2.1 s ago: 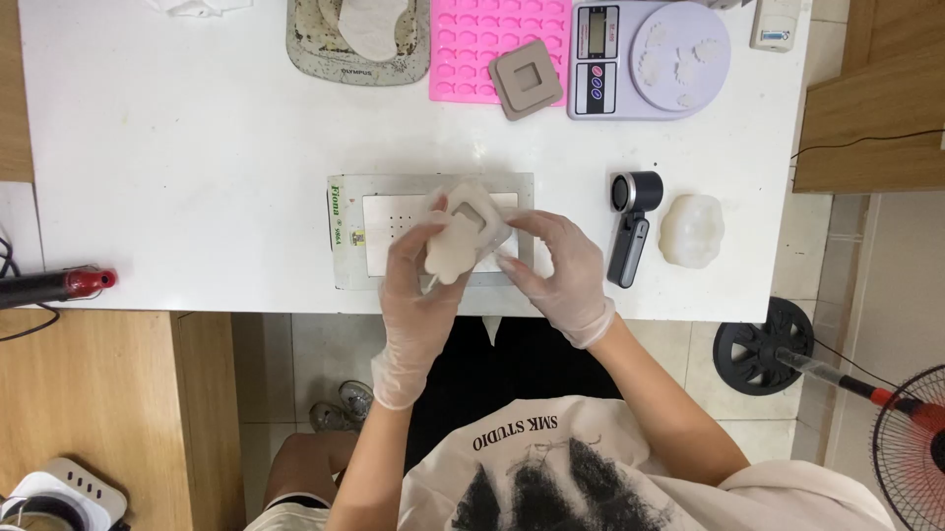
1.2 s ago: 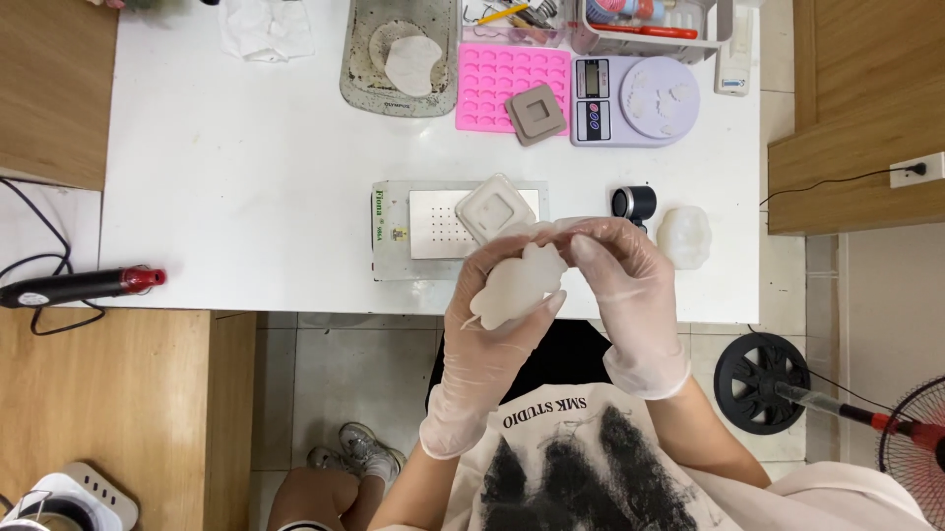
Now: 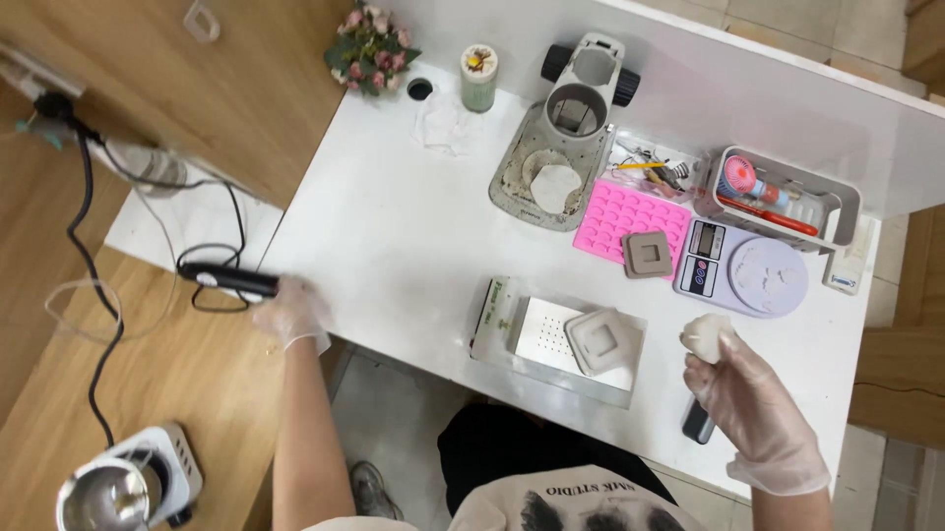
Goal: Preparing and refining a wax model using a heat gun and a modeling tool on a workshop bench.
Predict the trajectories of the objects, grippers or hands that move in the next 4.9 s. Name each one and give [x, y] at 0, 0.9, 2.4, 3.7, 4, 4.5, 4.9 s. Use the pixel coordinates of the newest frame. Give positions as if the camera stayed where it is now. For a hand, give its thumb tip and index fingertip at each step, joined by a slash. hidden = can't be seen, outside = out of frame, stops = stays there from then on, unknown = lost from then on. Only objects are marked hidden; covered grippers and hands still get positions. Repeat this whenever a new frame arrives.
white wax figurine candle: [706, 338] [711, 324] hidden [589, 327] [585, 325] [628, 315] [635, 310]
black heat gun with red nozzle: [242, 280] [471, 262] [623, 292] [755, 284] [757, 286] [755, 256] [736, 241]
left hand: [292, 272]/[293, 293] [494, 272]/[491, 273] [722, 336]/[684, 316] [610, 346]/[595, 310] [606, 340]/[583, 309] [635, 336]/[617, 300] [645, 330]/[629, 298]
right hand: [730, 339]/[699, 328] [739, 328]/[705, 314] [755, 288]/[737, 259] [760, 272]/[818, 222] [752, 271]/[810, 239] [858, 211]/[858, 198] [841, 215]/[788, 193]

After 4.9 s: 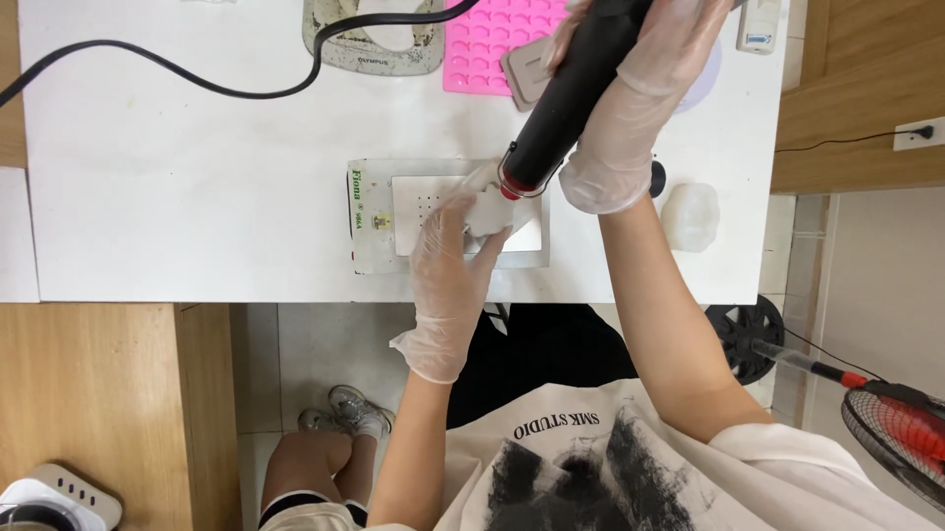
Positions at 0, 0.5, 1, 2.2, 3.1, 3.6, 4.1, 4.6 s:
right hand: [677, 12]/outside [661, 29]/[569, 52] [653, 27]/[563, 51] [632, 27]/[612, 22] [628, 21]/[616, 23] [588, 65]/[611, 29] [559, 113]/[581, 90] [578, 127]/[606, 103]

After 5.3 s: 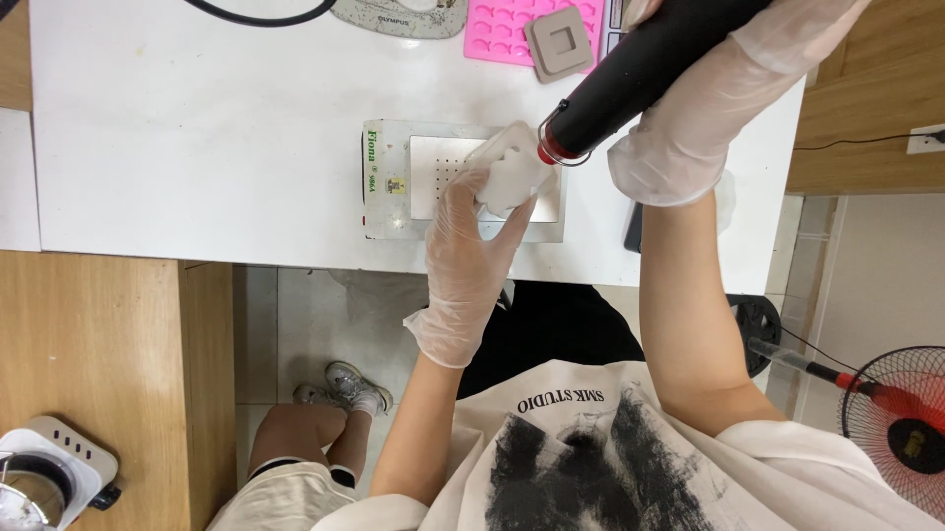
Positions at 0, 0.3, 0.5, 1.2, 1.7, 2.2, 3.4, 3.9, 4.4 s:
black heat gun with red nozzle: [638, 65] [627, 62] [623, 62] [620, 61] [621, 63] [624, 67] [625, 77] [610, 70] [559, 16]
right hand: [639, 37]/outside [636, 30]/outside [631, 29]/outside [586, 101]/[637, 71] [616, 32]/outside [744, 4]/outside [715, 10]/[676, 6] outside outside/[526, 27]

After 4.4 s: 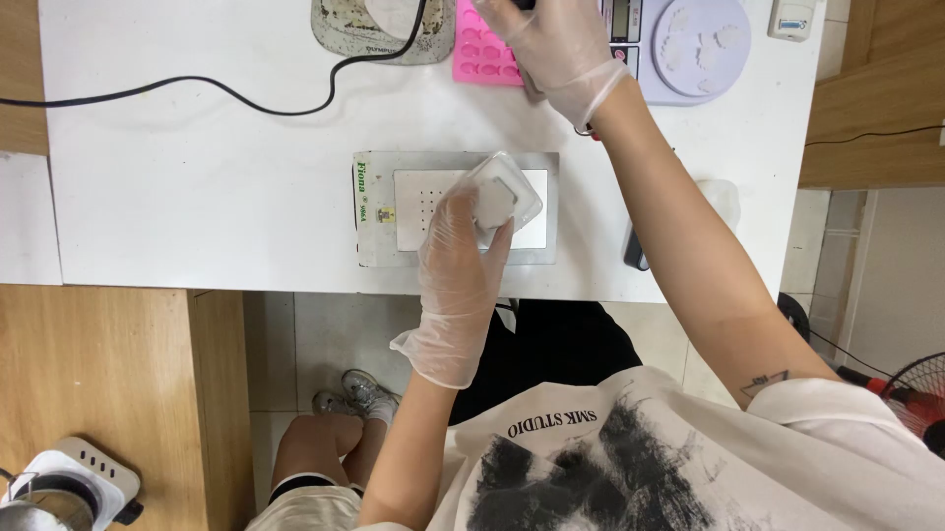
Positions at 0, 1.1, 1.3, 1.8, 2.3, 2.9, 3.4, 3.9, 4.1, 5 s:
white wax figurine candle: [492, 205] [498, 162] [497, 163] [487, 160] [488, 164] [487, 172] [493, 189] [495, 181] [500, 171] [508, 167]
black heat gun with red nozzle: [543, 22] [506, 33] stops
left hand: [506, 221]/[475, 193] [518, 194]/[482, 136] [515, 197]/[479, 138] [508, 188]/[474, 144] [507, 192]/[470, 149] [516, 199]/[461, 150] [504, 228]/[438, 175] [468, 244]/[409, 192] [465, 245]/[408, 193] [457, 241]/[409, 193]
right hand: [480, 3]/[505, 39] [434, 21]/outside [501, 44]/[492, 20] [526, 202]/[512, 161] [506, 213]/[512, 152] [482, 215]/[515, 150] [475, 220]/[512, 157] [473, 199]/[513, 133] [477, 190]/[511, 132] [483, 185]/[515, 130]

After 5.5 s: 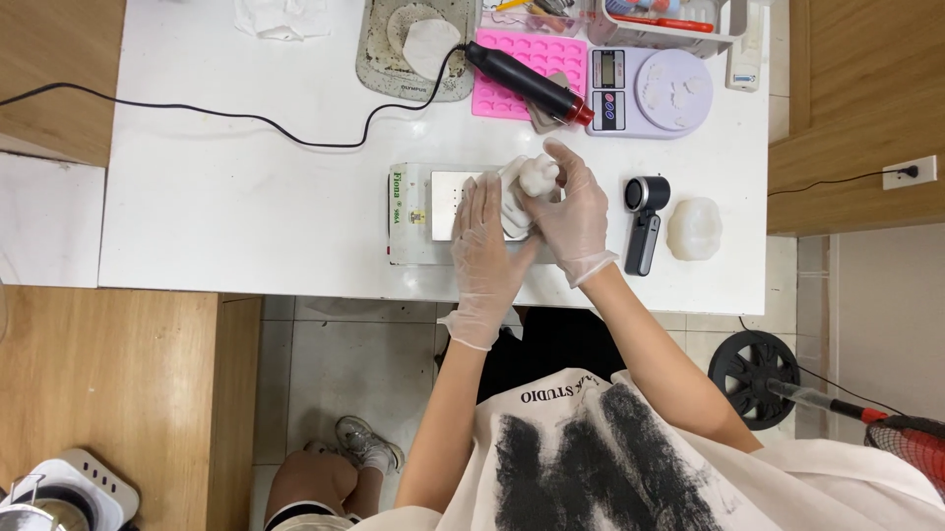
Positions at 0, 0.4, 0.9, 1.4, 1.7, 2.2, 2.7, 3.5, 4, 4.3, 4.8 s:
white wax figurine candle: [536, 177] [530, 178] [528, 179] [530, 179] [531, 180] [531, 179] [527, 177] [496, 186] [490, 195] stops
left hand: [538, 234]/[490, 175] [531, 225]/[490, 175] [528, 224]/[491, 176] [530, 222]/[492, 175] [530, 222]/[493, 174] [532, 221]/[494, 172] [531, 218]/[495, 170] [512, 205]/[497, 129] [538, 223]/[506, 159] [530, 228]/[512, 192] [524, 235]/[515, 196]
right hand: [518, 194]/[550, 147] [513, 190]/[548, 144] [516, 192]/[549, 143] [517, 192]/[548, 143] [518, 192]/[550, 142] [519, 188]/[549, 143] [522, 190]/[551, 141] [524, 207]/[552, 139] [550, 205]/[565, 131] [558, 210]/[557, 141] [556, 218]/[553, 150]

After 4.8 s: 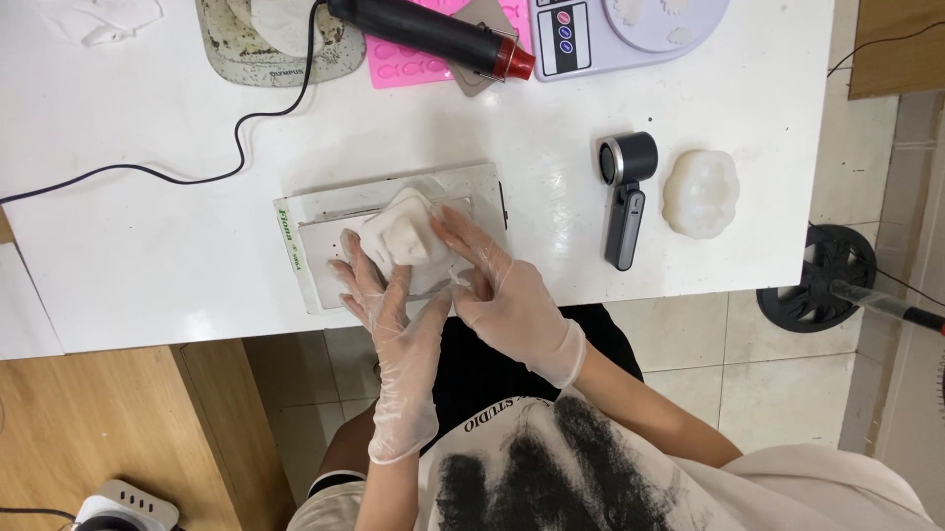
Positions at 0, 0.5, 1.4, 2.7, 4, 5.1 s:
white wax figurine candle: [406, 237] [406, 237] [451, 228] [473, 218] [428, 242] [349, 290]
left hand: [446, 298]/[422, 258] [435, 303]/[384, 258] [442, 300]/[369, 247] [457, 297]/[383, 248] [439, 292]/[386, 265] [337, 341]/[286, 303]
right hand: [466, 297]/[452, 204] [441, 307]/[446, 216] [433, 291]/[449, 218] [435, 275]/[445, 224] [497, 255]/[495, 208] [546, 93]/[560, 68]

